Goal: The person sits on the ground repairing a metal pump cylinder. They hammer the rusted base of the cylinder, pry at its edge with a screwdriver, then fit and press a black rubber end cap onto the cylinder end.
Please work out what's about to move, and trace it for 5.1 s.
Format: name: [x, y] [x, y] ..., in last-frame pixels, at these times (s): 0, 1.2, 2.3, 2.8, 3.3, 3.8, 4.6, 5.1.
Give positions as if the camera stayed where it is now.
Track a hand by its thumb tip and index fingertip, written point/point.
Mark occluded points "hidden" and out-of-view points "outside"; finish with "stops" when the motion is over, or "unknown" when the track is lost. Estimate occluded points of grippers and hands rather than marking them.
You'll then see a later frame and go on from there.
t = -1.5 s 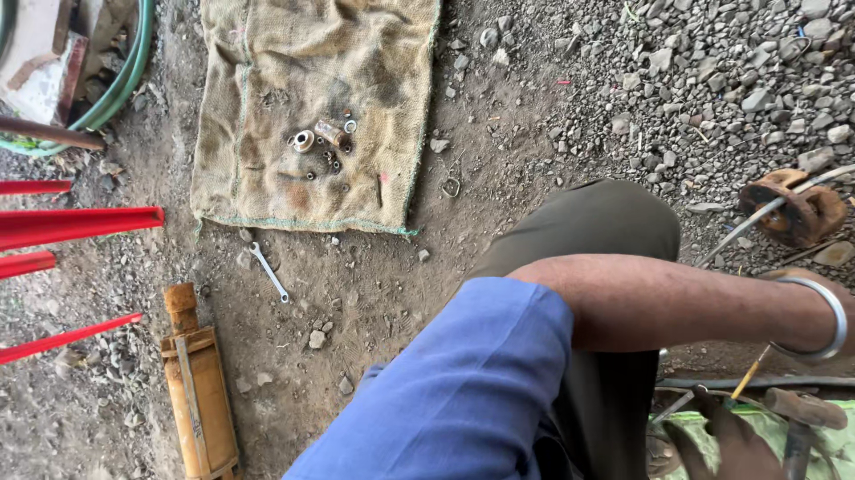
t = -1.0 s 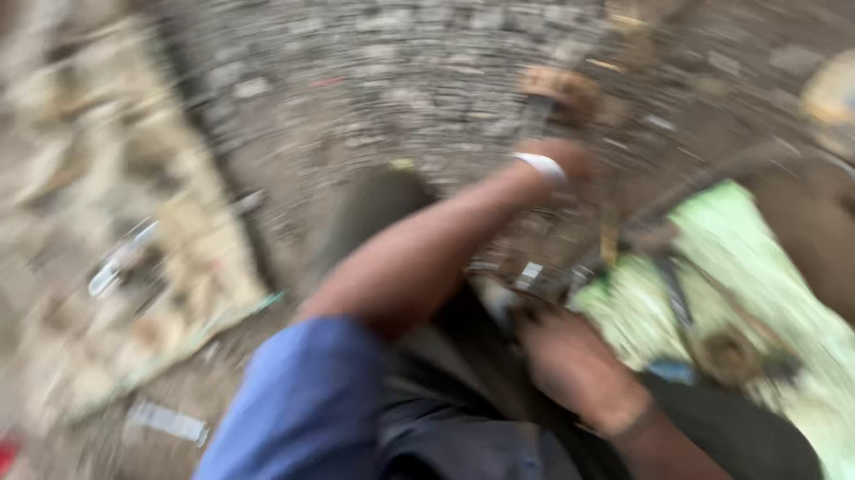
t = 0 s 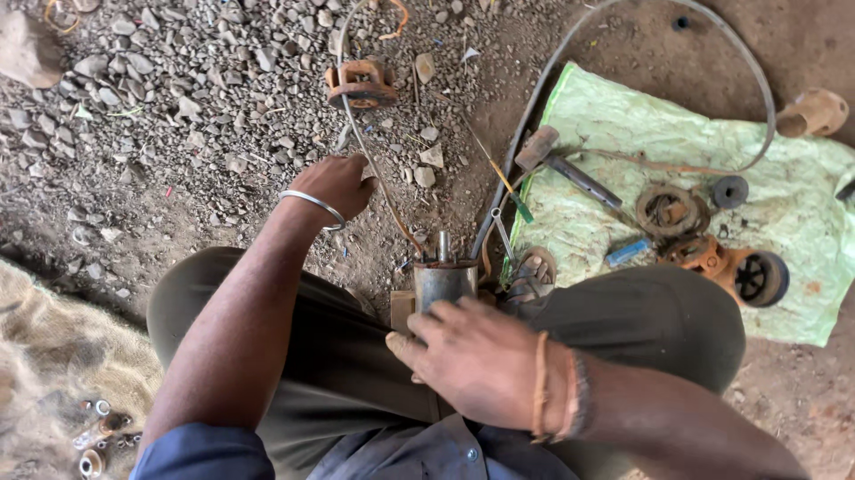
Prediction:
left hand: [372, 183]/[358, 180] [394, 211]/[381, 190] [389, 205]/[370, 202] [382, 208]/[362, 205] [389, 202]/[370, 204] [386, 195]/[383, 192] [389, 171]/[381, 153] [380, 321]/[375, 277]
right hand: [429, 374]/[396, 336] outside [462, 419]/[441, 388] [465, 428]/[449, 403] [473, 404]/[457, 381] [566, 253]/[572, 240] [574, 148]/[575, 141] [547, 183]/[563, 158]

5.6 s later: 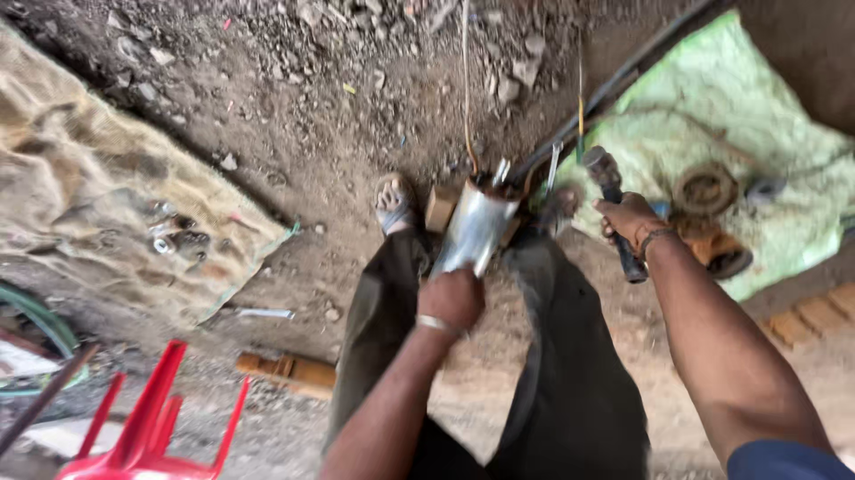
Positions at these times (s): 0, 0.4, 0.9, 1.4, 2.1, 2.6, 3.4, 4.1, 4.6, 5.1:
small sledge hammer with metal handle: [613, 200] [550, 440] [527, 471] outside outside outside [479, 459] [475, 375] [473, 369] [473, 369]
steel pump cylinder with rusted base: [473, 237] [473, 237] [473, 237] [473, 237] [473, 237] [473, 237] [473, 237] [473, 237] [462, 267] [459, 276]
left hand: [476, 279]/[470, 280] [332, 317]/[326, 314] [375, 380]/[374, 372] outside outside [392, 423]/[388, 411] [390, 376]/[388, 361] [420, 320]/[398, 308] [443, 348]/[437, 317] [427, 344]/[435, 311]
right hand: [585, 195]/[594, 209] [531, 445]/[538, 450] outside outside outside outside/[408, 475] outside/[486, 467] [461, 357]/[474, 341] [449, 330]/[433, 317] [456, 327]/[440, 316]

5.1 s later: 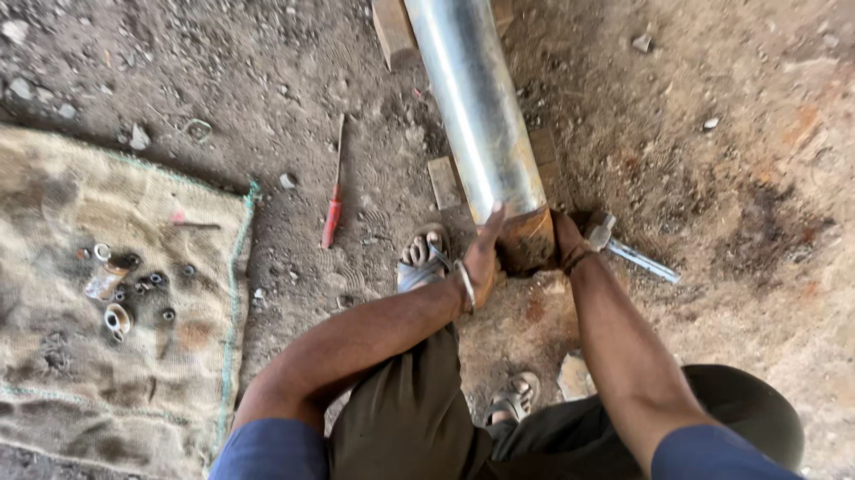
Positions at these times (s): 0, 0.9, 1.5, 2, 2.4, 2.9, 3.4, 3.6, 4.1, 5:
small sledge hammer with metal handle: [619, 248] [621, 249] [595, 321] [658, 342] [618, 300] [607, 304] [566, 286] [657, 293] [692, 310] [679, 316]
steel pump cylinder with rusted base: [474, 104] [509, 143] stops
left hand: [498, 209]/[496, 209] [444, 219]/[482, 237] [454, 204]/[487, 227] [460, 209]/[478, 226] [449, 213]/[466, 242] [431, 217]/[468, 241] [435, 213]/[471, 239] [436, 213]/[473, 234] [434, 215]/[469, 240] [440, 213]/[484, 239]
right hand: [533, 187]/[502, 198] [605, 245]/[608, 221] [582, 312]/[574, 324] [648, 339]/[651, 311] [595, 305]/[651, 281] [581, 291]/[616, 273] [570, 283]/[587, 272] [652, 282]/[668, 279] [676, 302]/[708, 298] [654, 306]/[684, 287]

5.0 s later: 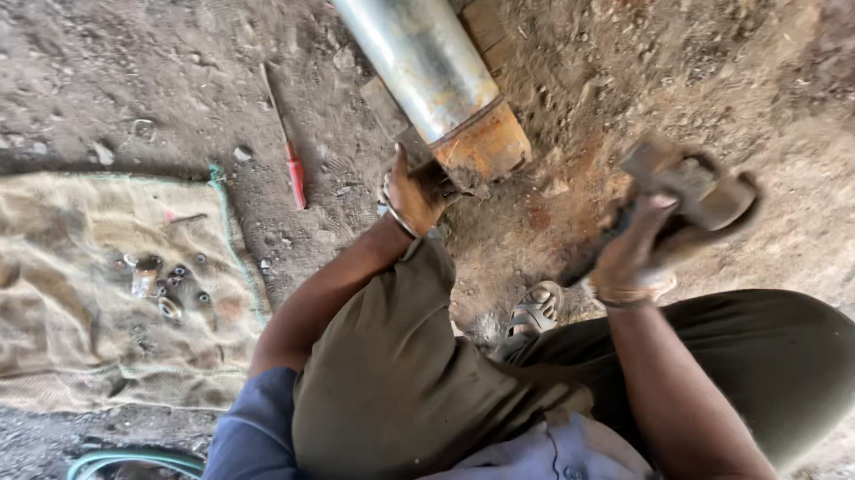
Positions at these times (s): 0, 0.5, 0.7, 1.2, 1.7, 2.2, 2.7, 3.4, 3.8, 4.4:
small sledge hammer with metal handle: [661, 203] [556, 197] [597, 189] [657, 207] [574, 203] [525, 201] [577, 199] [524, 206] [512, 213] [578, 212]
left hand: [397, 137]/[461, 150] [401, 146]/[450, 160] [400, 142]/[422, 180] [404, 144]/[445, 161] [406, 143]/[441, 166] [402, 144]/[451, 157] [405, 145]/[447, 160] [405, 146]/[440, 161] [408, 146]/[442, 166] [470, 150]/[471, 145]
right hand: [632, 195]/[676, 158] [578, 190]/[559, 187] [600, 192]/[612, 168] [631, 199]/[614, 174] [572, 194]/[626, 157] [527, 213]/[559, 175] [565, 207]/[578, 182] [528, 217]/[563, 174] [504, 232]/[523, 191] [548, 220]/[562, 210]

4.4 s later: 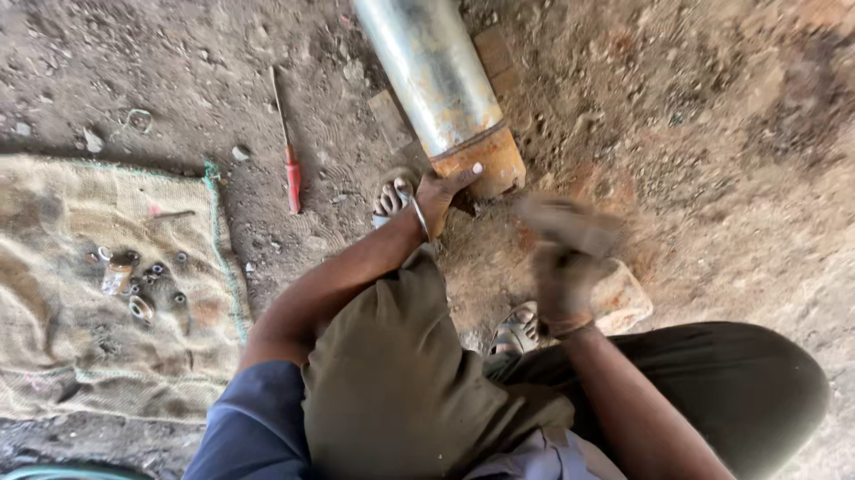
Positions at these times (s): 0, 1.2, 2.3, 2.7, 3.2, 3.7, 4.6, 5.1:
small sledge hammer with metal handle: [568, 237] [535, 245] [602, 148] stops
steel pump cylinder with rusted base: [430, 69] [430, 69] [430, 69] [350, 78] [352, 68] [374, 75] [382, 39] [392, 54]
left hand: [469, 172]/[469, 167] [470, 167]/[466, 153] [421, 177]/[430, 178] [342, 175]/[349, 172] [352, 185]/[364, 185] [366, 190]/[376, 190] [388, 178]/[398, 180] [391, 180]/[401, 184]
right hand: [540, 243]/[554, 234] [520, 252]/[552, 219] [491, 172]/[536, 113] [479, 199]/[538, 135] [462, 187]/[516, 134] [468, 171]/[490, 147] [467, 167]/[504, 128] [461, 190]/[507, 153]

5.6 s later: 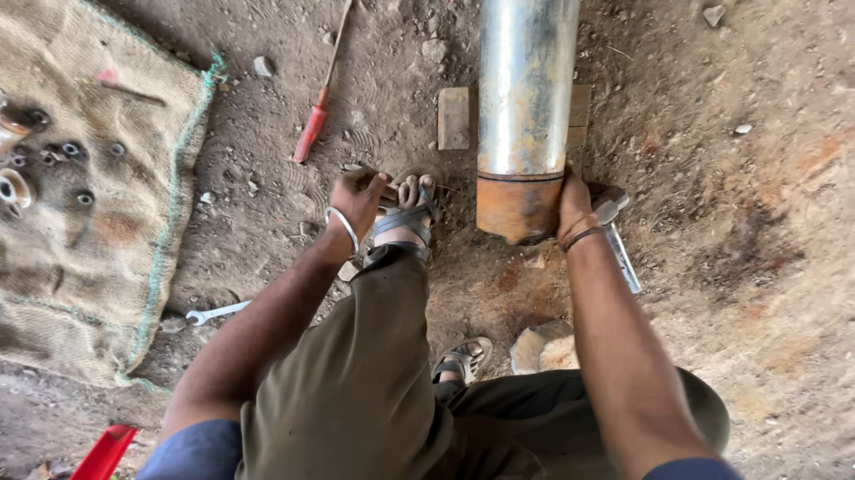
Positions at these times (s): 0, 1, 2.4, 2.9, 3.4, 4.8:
left hand: [383, 178]/[388, 183] [459, 204]/[459, 193] unknown
right hand: [569, 158]/[538, 162] [601, 180]/[601, 196] unknown

